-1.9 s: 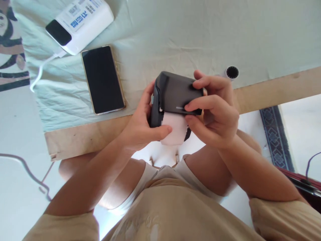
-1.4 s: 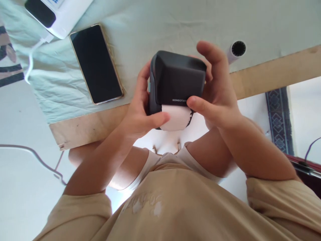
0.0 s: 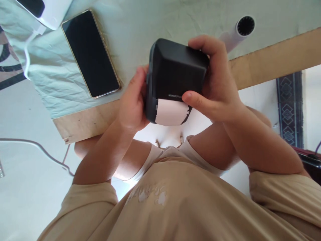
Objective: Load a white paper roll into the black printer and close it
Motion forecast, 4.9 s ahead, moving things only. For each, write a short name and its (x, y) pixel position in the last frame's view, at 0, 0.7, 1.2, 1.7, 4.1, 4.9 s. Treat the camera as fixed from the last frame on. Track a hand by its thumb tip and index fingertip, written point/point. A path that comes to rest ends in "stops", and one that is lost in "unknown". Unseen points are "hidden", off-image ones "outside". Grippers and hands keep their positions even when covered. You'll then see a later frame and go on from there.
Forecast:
black label printer: (176, 82) (171, 81) (178, 76) (182, 74) (184, 77) (180, 75)
white paper roll with narrow core: (172, 111) (162, 113) (174, 90) (179, 87) hidden (280, 7)
left hand: (139, 63)/(161, 66) (146, 64)/(155, 79) (168, 85)/(172, 73) (168, 83)/(178, 70) (168, 88)/(180, 70) (167, 90)/(179, 70)
right hand: (180, 101)/(182, 48) (184, 116)/(189, 47) unknown

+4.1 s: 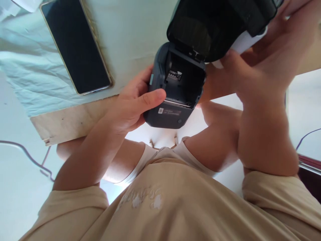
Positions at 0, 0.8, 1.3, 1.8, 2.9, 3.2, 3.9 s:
black label printer: (181, 77) (177, 74) (173, 74) (175, 75) (170, 80) (170, 80) (172, 78)
white paper roll with wide black core: hidden hidden (178, 79) (179, 78) (174, 80) (174, 83) (175, 86)

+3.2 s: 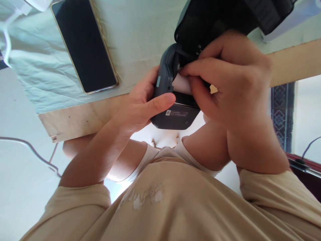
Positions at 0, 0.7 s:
right hand: (196, 75)/(181, 77) (194, 87)/(189, 81)

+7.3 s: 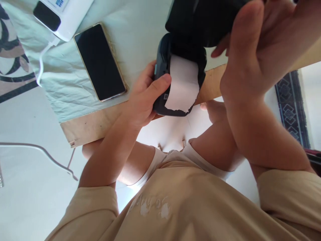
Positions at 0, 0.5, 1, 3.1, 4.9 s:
black label printer: (182, 64) (172, 65) (170, 54) (171, 59) (179, 62)
white paper roll with narrow core: hidden (272, 12) hidden (185, 58) (180, 87)
white paper roll with wide black core: (183, 77) (181, 77) (263, 10) hidden (209, 53)
left hand: (176, 65)/(172, 67) (169, 63)/(170, 67) (157, 61)/(164, 65) (164, 69)/(161, 64) (172, 94)/(164, 65)
right hand: (241, 8)/outside (185, 82)/(174, 53) (256, 5)/outside (184, 78)/(185, 47) (223, 45)/(212, 8)

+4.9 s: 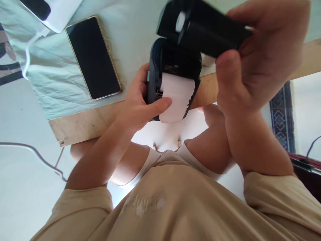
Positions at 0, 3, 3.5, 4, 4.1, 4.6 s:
black label printer: (177, 67) (173, 76) (170, 76) (172, 63) (176, 54) (175, 64)
white paper roll with narrow core: (177, 92) (172, 109) (167, 108) (173, 81) (174, 74) (178, 86)
left hand: (168, 99)/(162, 67) (143, 51)/(166, 71) unknown

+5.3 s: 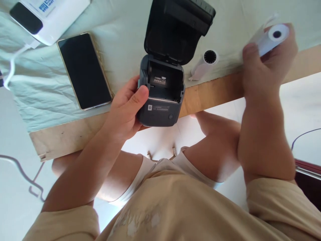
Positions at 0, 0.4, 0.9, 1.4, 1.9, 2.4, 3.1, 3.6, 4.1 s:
black label printer: (165, 74) (164, 73) (164, 77) (165, 76) (163, 81) (161, 80) (163, 79) (162, 79) (162, 82)
white paper roll with narrow core: (268, 39) (251, 43) (246, 48) stops
white paper roll with wide black core: (205, 65) (205, 65) (205, 65) (206, 61) (175, 79) (160, 90) (162, 99) (160, 101) (159, 111)
left hand: (144, 81)/(156, 79) (144, 81)/(156, 79) (146, 80)/(156, 77) (146, 82)/(156, 78) (151, 79)/(157, 78) (148, 85)/(154, 79) (158, 106)/(153, 81) (156, 103)/(154, 82) (161, 108)/(152, 81)
right hand: (240, 47)/(256, 38) (239, 63)/(260, 26) (191, 78)/(201, 38) (199, 74)/(199, 44) (182, 91)/(170, 74) (175, 93)/(167, 95) (167, 106)/(168, 90) (168, 103)/(164, 87) (188, 94)/(175, 74)

